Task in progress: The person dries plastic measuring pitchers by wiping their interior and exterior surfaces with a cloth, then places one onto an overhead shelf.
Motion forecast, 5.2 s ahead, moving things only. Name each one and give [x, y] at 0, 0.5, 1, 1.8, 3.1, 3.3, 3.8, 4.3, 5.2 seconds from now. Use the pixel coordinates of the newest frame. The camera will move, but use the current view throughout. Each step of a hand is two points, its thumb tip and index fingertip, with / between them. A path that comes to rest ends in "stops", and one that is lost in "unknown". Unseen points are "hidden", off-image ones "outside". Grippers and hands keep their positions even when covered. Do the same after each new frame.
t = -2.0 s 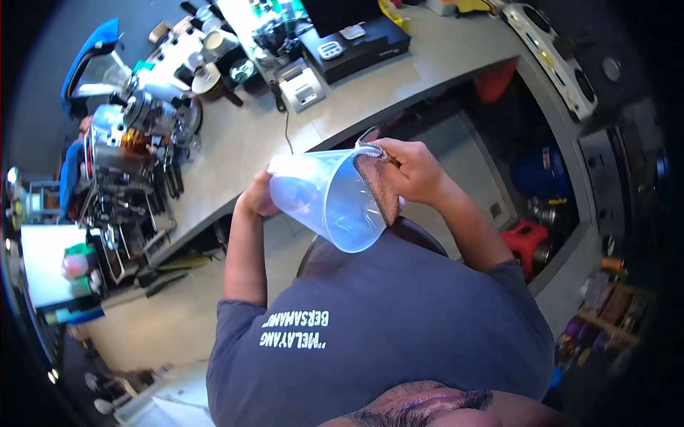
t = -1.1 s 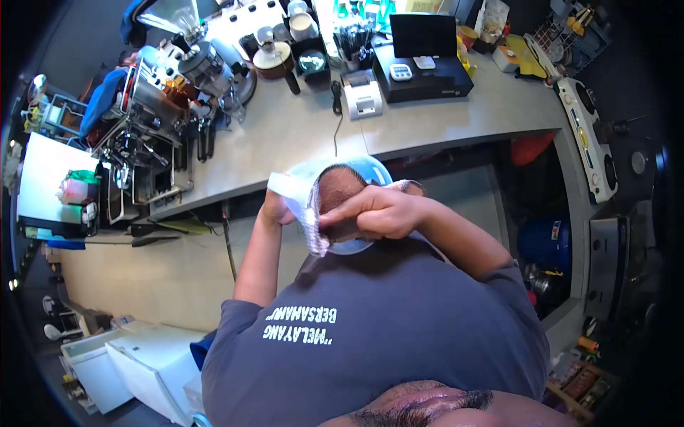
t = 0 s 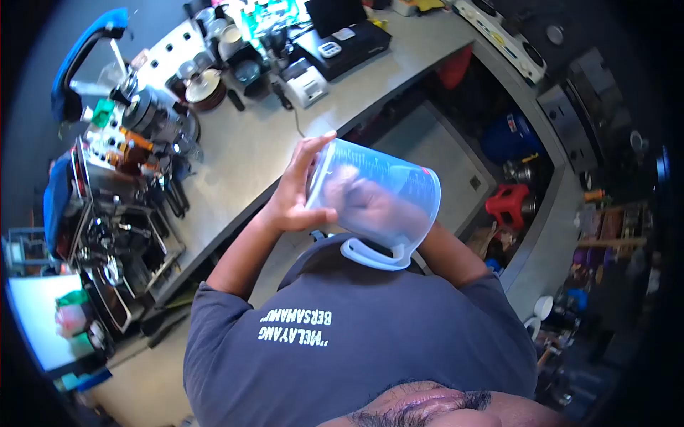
translucent plastic measuring pitcher: [374, 201] [464, 214] [553, 239] [552, 219] [551, 111] [563, 102] [530, 97] [507, 88] [441, 79]
pinkish-brown cloth: [351, 190] [472, 231] [545, 239] [537, 222] [542, 107] [548, 101] [532, 113] [499, 91] [455, 86]
left hand: [334, 214]/[329, 135] [452, 212]/[444, 155] [553, 217]/[555, 189] [555, 193]/[547, 184] [547, 89]/[534, 87] [557, 106]/[544, 73] [533, 100]/[505, 76] [506, 95]/[469, 68] [433, 85]/[404, 64]
right hand: [344, 216]/[328, 195] [490, 219]/[472, 213] [551, 242]/[545, 224] [529, 223]/[527, 210] [538, 114]/[533, 102] [550, 103]/[540, 93] [537, 123]/[527, 115] [507, 101]/[498, 89] [464, 84]/[439, 83]

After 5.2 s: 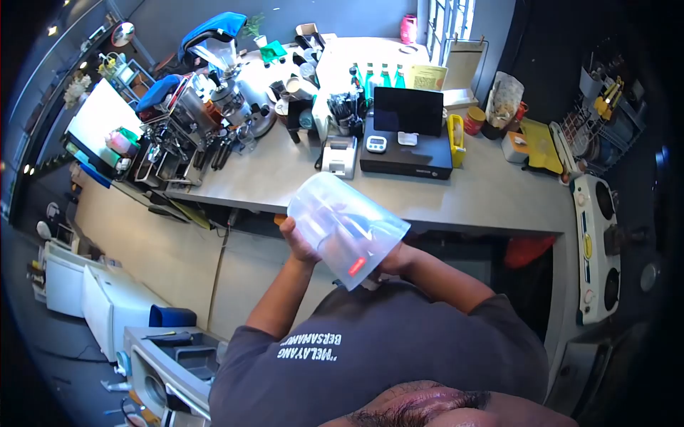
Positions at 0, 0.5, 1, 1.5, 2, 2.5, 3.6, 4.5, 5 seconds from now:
translucent plastic measuring pitcher: [344, 228] [386, 176] [386, 178] [322, 186] [276, 197] [286, 173] [370, 124] [362, 170] [410, 273]
pinkish-brown cloth: [344, 243] [403, 184] [412, 193] [377, 191] [340, 189] [303, 187] [415, 114] [411, 151] [472, 290]
left hand: [288, 218]/[327, 190] [347, 184]/[356, 153] [353, 182]/[359, 164] [287, 214]/[307, 177] [231, 217]/[259, 192] [252, 186]/[265, 159] [341, 126]/[341, 126] [315, 145]/[356, 155] [421, 213]/[437, 246]
right hand: [351, 249]/[336, 230] [411, 224]/[389, 182] [428, 214]/[411, 215] unknown

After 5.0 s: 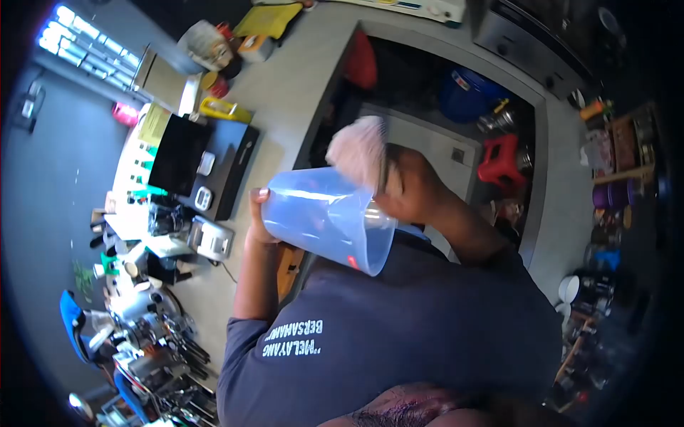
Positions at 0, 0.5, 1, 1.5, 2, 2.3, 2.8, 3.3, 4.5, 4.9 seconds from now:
translucent plastic measuring pitcher: [326, 216] [500, 164] [546, 135] [525, 61] [553, 72] [576, 91] [582, 91] [556, 56] [374, 23] [386, 5]
pinkish-brown cloth: [359, 154] [548, 157] [560, 105] [544, 73] [566, 85] [602, 92] [604, 94] [575, 78] [413, 13] outside
left hand: [258, 191]/[306, 175] [479, 113]/[491, 114] [554, 92]/[549, 89] [524, 60]/[520, 61] [545, 77]/[547, 57] [570, 96]/[577, 78] [579, 102]/[583, 77] [561, 76]/[542, 39] [366, 17]/[362, 28] outside/[356, 3]
right hand: [365, 190]/[356, 163] [558, 182]/[533, 160] [562, 95]/[548, 79] [538, 50]/[531, 64] [569, 75]/[565, 70] [596, 86]/[593, 69] [597, 87]/[596, 72] [576, 67]/[559, 54] [423, 22]/outside outside

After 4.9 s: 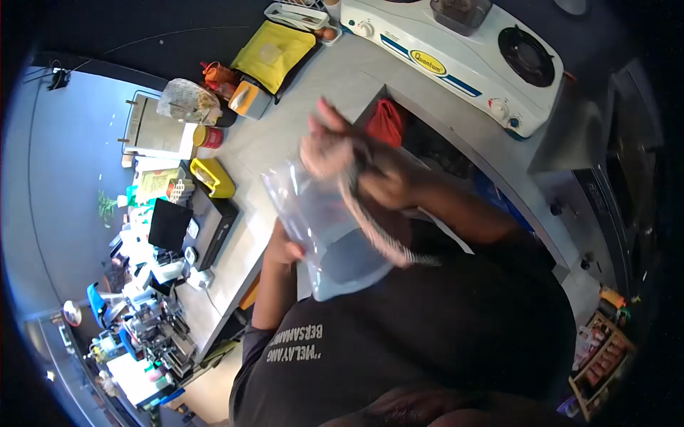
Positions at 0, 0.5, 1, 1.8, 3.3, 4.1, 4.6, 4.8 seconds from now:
translucent plastic measuring pitcher: [326, 226] [315, 164] [274, 179] [275, 319] [318, 423] [270, 379] [176, 360] [162, 353]
pinkish-brown cloth: [353, 187] [350, 174] [311, 212] [324, 348] outside [293, 407] [179, 365] [180, 351]
left hand: [296, 250]/[304, 175] [325, 190]/[300, 127] [271, 208]/[269, 149] [257, 337]/[273, 296] [284, 416]/[340, 418] [242, 373]/[279, 353] [176, 368]/[162, 336] [166, 365]/[149, 334]
right hand: [342, 167]/[319, 123] [325, 162]/[332, 99] [303, 181]/[328, 150] [327, 340]/[334, 308] outside [296, 407]/[290, 397] [177, 379]/[181, 354] [176, 357]/[180, 341]

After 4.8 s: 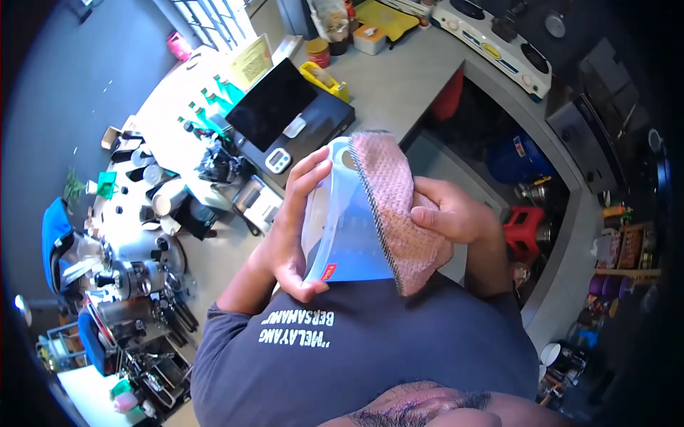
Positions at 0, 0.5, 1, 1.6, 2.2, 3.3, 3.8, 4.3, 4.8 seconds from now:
translucent plastic measuring pitcher: [358, 219] [291, 229] [346, 122] [366, 40] [330, 60] [289, 135] [446, 199] [547, 268] [568, 280]
pinkish-brown cloth: [398, 211] [323, 214] [419, 116] [415, 35] [375, 82] [340, 166] [468, 240] [541, 320] [588, 338]
left hand: [327, 291]/[330, 160] [299, 295]/[280, 173] [338, 197]/[290, 98] [409, 99]/[323, 51] [379, 72]/[296, 73] [272, 187]/[276, 129] [391, 242]/[410, 143] [546, 243]/[546, 240] [579, 250]/[574, 254]
right hand: [409, 213]/[389, 194] [316, 237]/[308, 202] [433, 96]/[372, 92] [409, 40]/[377, 37] [394, 94]/[369, 87] [349, 200]/[334, 195] [465, 278]/[439, 230] [528, 336]/[531, 305] [586, 324]/[594, 314]

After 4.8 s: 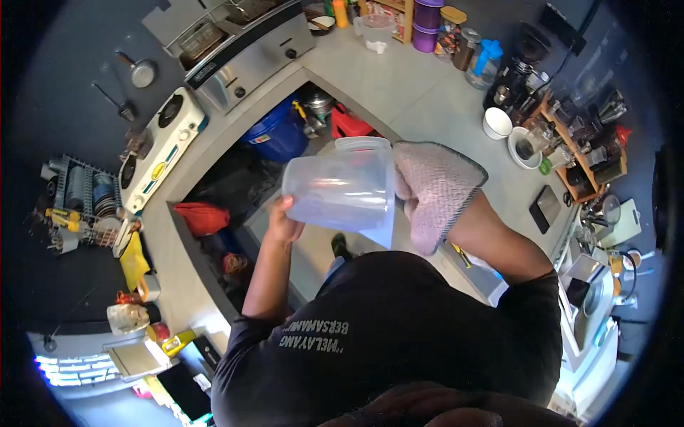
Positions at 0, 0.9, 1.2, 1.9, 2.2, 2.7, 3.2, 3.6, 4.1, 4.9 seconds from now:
translucent plastic measuring pitcher: [342, 192] [300, 104] [256, 102] [305, 74] [312, 54] [318, 63] [282, 60] [286, 79] [271, 98] [225, 168]
pinkish-brown cloth: [436, 190] [300, 111] [299, 92] [306, 81] [326, 60] [322, 60] [332, 54] [331, 61] [302, 81] [274, 137]
left hand: [285, 197]/[311, 175] [268, 110]/[278, 89] [218, 110]/[243, 94] [264, 83]/[279, 71] [298, 73]/[279, 48] [287, 80]/[278, 77] [282, 79]/[244, 89] [283, 96]/[242, 101] [274, 112]/[232, 124] [240, 184]/[206, 183]
right hand: [394, 210]/[385, 178] [279, 108]/[279, 106] [269, 100]/[288, 98] [293, 84]/[284, 81] [310, 63]/[296, 66] [317, 72]/[296, 68] [320, 65]/[309, 49] [337, 84]/[309, 77] [307, 83]/[300, 87] [266, 130]/[261, 143]

